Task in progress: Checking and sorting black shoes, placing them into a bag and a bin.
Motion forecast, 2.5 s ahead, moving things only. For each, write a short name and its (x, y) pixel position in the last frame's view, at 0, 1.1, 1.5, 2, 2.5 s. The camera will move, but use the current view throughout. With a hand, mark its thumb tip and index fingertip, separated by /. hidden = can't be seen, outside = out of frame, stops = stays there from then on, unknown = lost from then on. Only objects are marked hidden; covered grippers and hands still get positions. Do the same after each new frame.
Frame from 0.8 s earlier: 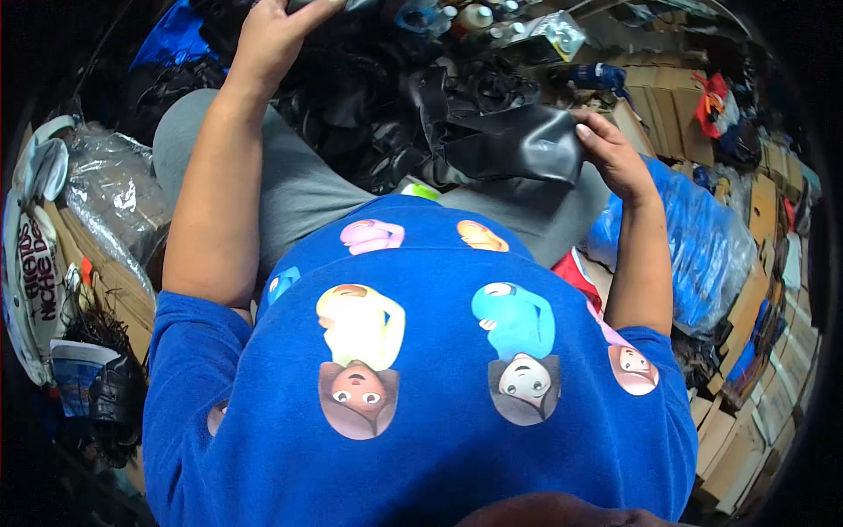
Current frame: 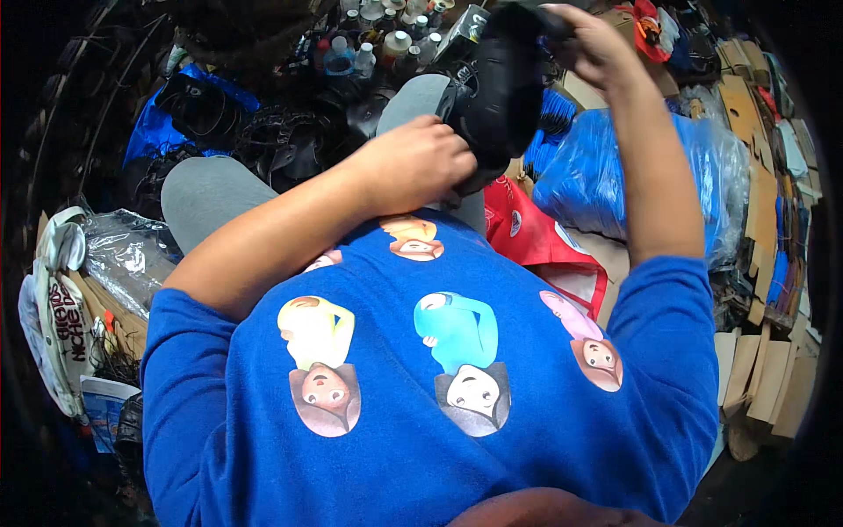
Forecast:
black leather shoe: (501, 92) (477, 110) (483, 114) (484, 130) (619, 125)
left hand: (445, 197)/(460, 166) (436, 172)/(450, 110) (439, 174)/(459, 113) (440, 190)/(465, 142) (330, 176)/(325, 159)
right hand: (550, 6)/(532, 11) (485, 146)/(476, 149) (481, 150)/(472, 152) (462, 212)/(475, 187) (591, 163)/(608, 156)

